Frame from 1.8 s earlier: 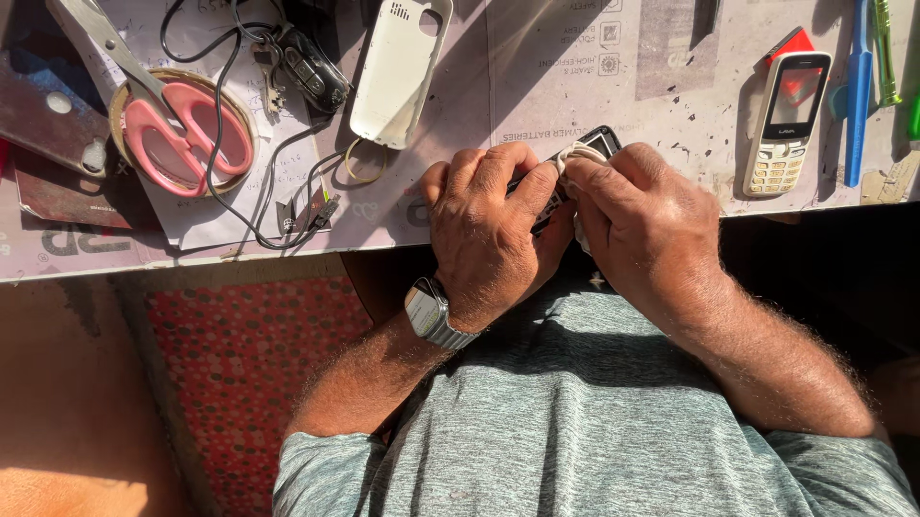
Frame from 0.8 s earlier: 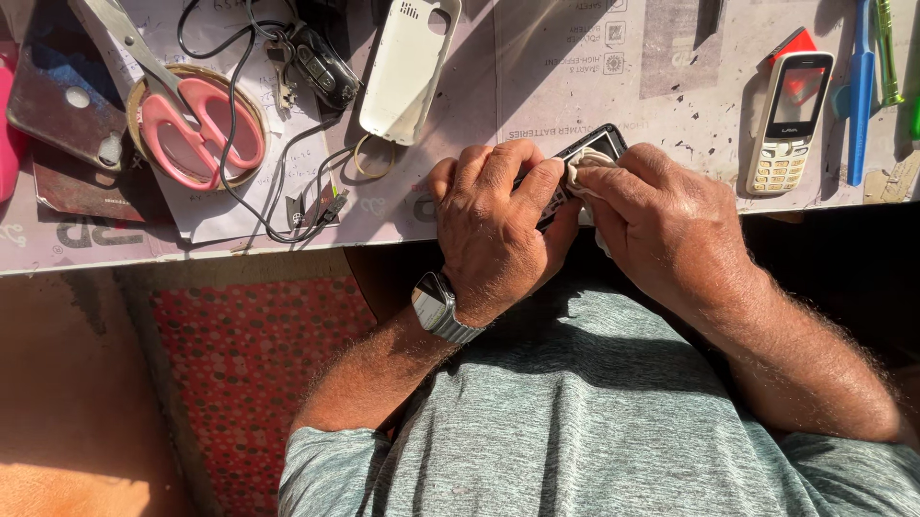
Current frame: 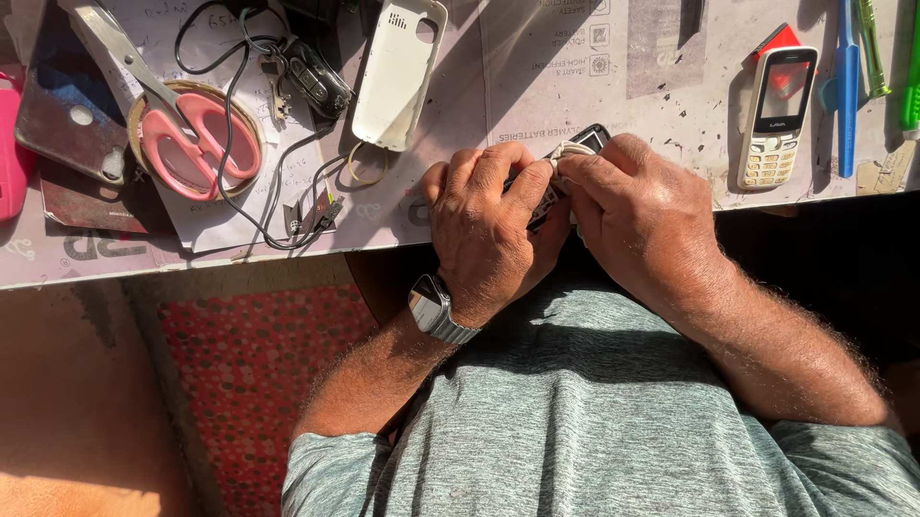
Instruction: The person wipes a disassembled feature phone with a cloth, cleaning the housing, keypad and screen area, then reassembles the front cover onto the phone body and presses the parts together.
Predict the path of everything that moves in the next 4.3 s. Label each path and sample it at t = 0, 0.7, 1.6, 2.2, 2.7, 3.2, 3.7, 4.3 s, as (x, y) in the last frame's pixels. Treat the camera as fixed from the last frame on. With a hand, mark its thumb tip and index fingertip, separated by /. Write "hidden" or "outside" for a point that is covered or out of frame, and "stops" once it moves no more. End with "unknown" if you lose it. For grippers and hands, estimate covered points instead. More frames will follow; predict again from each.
off-white wiping cloth: (569, 161) (631, 159) (617, 170) (612, 160) (584, 164) (573, 163) (571, 154) (598, 160)
right hand: (570, 183)/(566, 168) (621, 149)/(623, 138) (617, 181)/(615, 168) (607, 160)/(610, 150) (582, 181)/(579, 167) (571, 187)/(568, 172) (568, 169)/(570, 152) (591, 162)/(591, 144)

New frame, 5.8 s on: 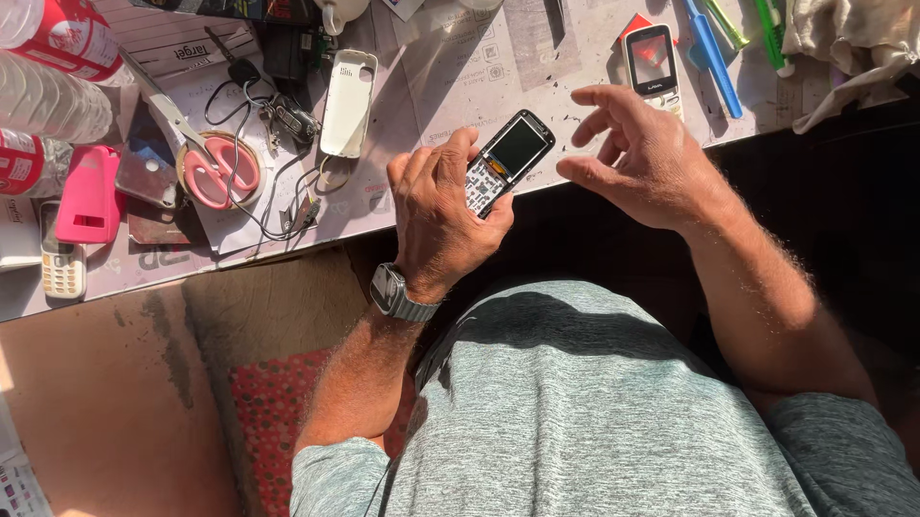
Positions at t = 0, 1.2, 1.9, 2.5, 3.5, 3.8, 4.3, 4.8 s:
black feature phone body: (503, 164) (533, 235) (531, 196) (508, 234) (542, 207) (539, 208) (530, 196) (470, 233)
white phone front cover with keypad: (654, 82) (659, 83) (665, 100) (641, 221) (555, 198) (548, 198) (535, 189) (470, 226)
left hand: (504, 196)/(475, 129) (512, 195)/(562, 214) (495, 167)/(545, 155) (468, 223)/(520, 181) (533, 209)/(535, 170) (535, 213)/(534, 170) (528, 219)/(520, 161) (429, 222)/(447, 204)
right hand: (569, 168)/(586, 92) (638, 152)/(661, 85) (669, 102)/(654, 69) (710, 207)/(591, 208) (563, 219)/(549, 161) (551, 233)/(543, 165) (539, 255)/(530, 175) (509, 243)/(484, 230)

